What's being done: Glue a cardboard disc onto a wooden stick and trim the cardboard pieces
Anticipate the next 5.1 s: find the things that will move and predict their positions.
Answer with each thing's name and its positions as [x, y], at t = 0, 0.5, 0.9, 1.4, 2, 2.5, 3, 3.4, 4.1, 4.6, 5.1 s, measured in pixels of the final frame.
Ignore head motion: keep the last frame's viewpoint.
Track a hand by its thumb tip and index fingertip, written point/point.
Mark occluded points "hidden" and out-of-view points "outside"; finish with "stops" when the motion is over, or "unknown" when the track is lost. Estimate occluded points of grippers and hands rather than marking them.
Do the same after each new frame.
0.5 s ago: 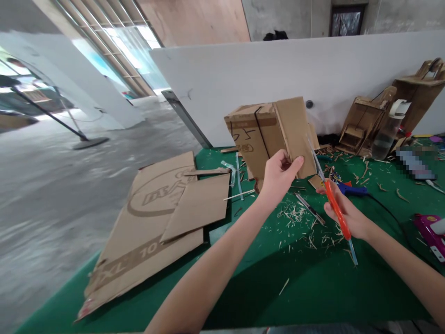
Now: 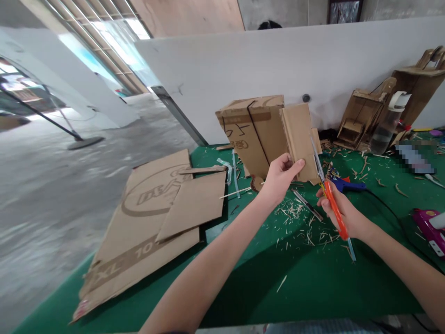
rectangular brown cardboard piece: [297, 138] [304, 144] [303, 145] [300, 147] [303, 150] [300, 154] [309, 162] [311, 163] [305, 168] stops
scissors with orange and yellow handles: [325, 183] [326, 183] [326, 185] [324, 185] [327, 188] [327, 189] [331, 188] [332, 190] [328, 188] [328, 192] [330, 193]
right hand: [319, 199]/[317, 195] [318, 198]/[316, 189] [318, 196]/[319, 191] [314, 205]/[316, 195] [318, 196]/[319, 201] [321, 201]/[315, 202] [327, 194]/[326, 213] [326, 194]/[327, 217] [326, 199]/[312, 204] [325, 195]/[323, 219] [326, 197]/[331, 225]

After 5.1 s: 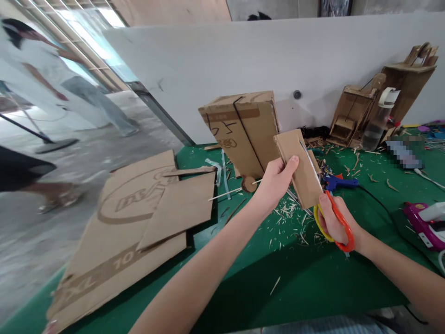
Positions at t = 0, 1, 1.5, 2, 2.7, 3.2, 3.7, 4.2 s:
rectangular brown cardboard piece: [299, 167] [294, 166] [307, 176] [311, 178] [313, 180] [316, 183] [318, 167] [318, 140]
scissors with orange and yellow handles: [323, 191] [317, 189] [325, 189] [327, 191] [330, 195] [330, 189] [332, 171] [341, 149]
left hand: [300, 157]/[305, 165] [293, 151]/[296, 163] [310, 165]/[308, 178] [310, 165]/[317, 174] [314, 167]/[318, 177] [316, 169]/[319, 183] [319, 152]/[321, 161] [323, 130]/[321, 134]
right hand: [318, 195]/[324, 223] [317, 201]/[303, 204] [322, 191]/[307, 196] [332, 186]/[301, 200] [335, 189]/[303, 211] [343, 179]/[301, 196] [338, 159]/[307, 177] [342, 137]/[331, 158]

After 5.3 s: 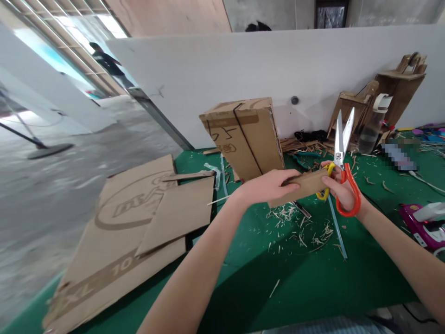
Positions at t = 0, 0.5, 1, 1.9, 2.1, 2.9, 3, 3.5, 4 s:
rectangular brown cardboard piece: [300, 186] [306, 164] [254, 132] [256, 132] [257, 133] [259, 136] [260, 136] [264, 137] [269, 140]
scissors with orange and yellow handles: [340, 164] [356, 164] [319, 178] [314, 184] [315, 183] [315, 184] stops
left hand: [301, 186]/[303, 182] [318, 169]/[316, 168] [266, 135]/[267, 138] [267, 135]/[267, 141] [265, 134]/[266, 141] [270, 137]/[271, 141] [271, 138]/[271, 143] [278, 141]/[276, 147] [282, 146]/[281, 153]
right hand: [323, 178]/[323, 165] [336, 165]/[340, 156] [310, 195]/[308, 178] [307, 199]/[306, 192] [308, 200]/[306, 189] [309, 192]/[308, 193] [309, 191]/[310, 195] [309, 196]/[315, 203] [308, 200]/[312, 203]

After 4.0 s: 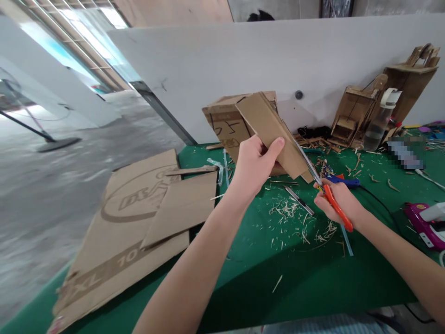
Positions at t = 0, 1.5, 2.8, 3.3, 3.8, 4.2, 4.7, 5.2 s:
rectangular brown cardboard piece: [273, 135] [296, 151] [275, 137] [280, 140] [288, 144] [290, 146] [297, 154] [298, 153]
left hand: [286, 141]/[285, 148] [303, 155]/[300, 164] [285, 141]/[285, 146] [287, 142]/[286, 145] [298, 150]/[297, 152] [298, 150]/[297, 153] [305, 157]/[303, 161] [306, 158]/[304, 161]
right hand: [311, 197]/[316, 200] [316, 186]/[318, 190] [314, 192]/[316, 185] [313, 191]/[318, 188] [315, 190]/[319, 185] [319, 187]/[319, 192] [316, 189]/[317, 194] [318, 187]/[323, 192]

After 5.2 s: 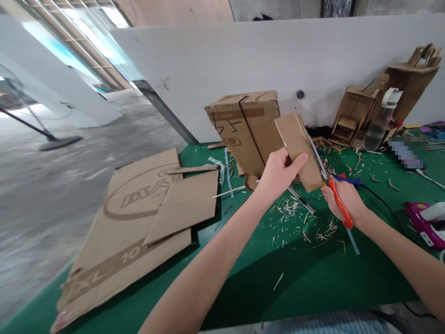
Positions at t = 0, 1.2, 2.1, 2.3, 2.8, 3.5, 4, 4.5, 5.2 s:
rectangular brown cardboard piece: [300, 152] [311, 165] [299, 151] [290, 143] [291, 144] [292, 148] [292, 146] [302, 154] [303, 157]
left hand: [308, 156]/[306, 160] [318, 167]/[316, 170] [307, 154]/[307, 155] [296, 145]/[297, 146] [299, 146]/[298, 149] [298, 146]/[298, 149] [298, 146]/[298, 149] [311, 156]/[309, 159] [311, 157]/[310, 162]

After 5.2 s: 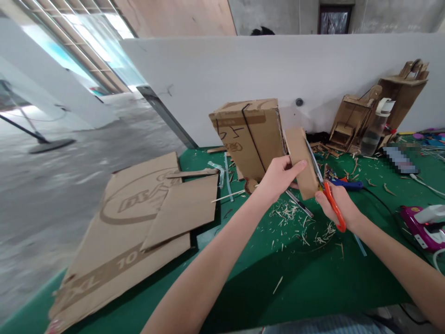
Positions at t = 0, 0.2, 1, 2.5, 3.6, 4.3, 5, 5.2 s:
rectangular brown cardboard piece: [302, 162] [308, 166] [308, 167] [276, 138] [285, 148] [309, 171] [291, 130] [304, 143]
scissors with orange and yellow handles: [323, 183] [327, 182] [326, 182] [322, 184] hidden [353, 164] [323, 182] [323, 181]
left hand: [310, 163]/[309, 167] [315, 168]/[316, 171] [316, 169]/[317, 171] [283, 142]/[282, 141] [295, 151]/[287, 146] [298, 162]/[297, 156] [273, 143]/[268, 138] [283, 149]/[282, 145]
right hand: [314, 191]/[317, 193] [317, 187]/[318, 189] [316, 189]/[319, 192] [313, 194]/[315, 182] unknown

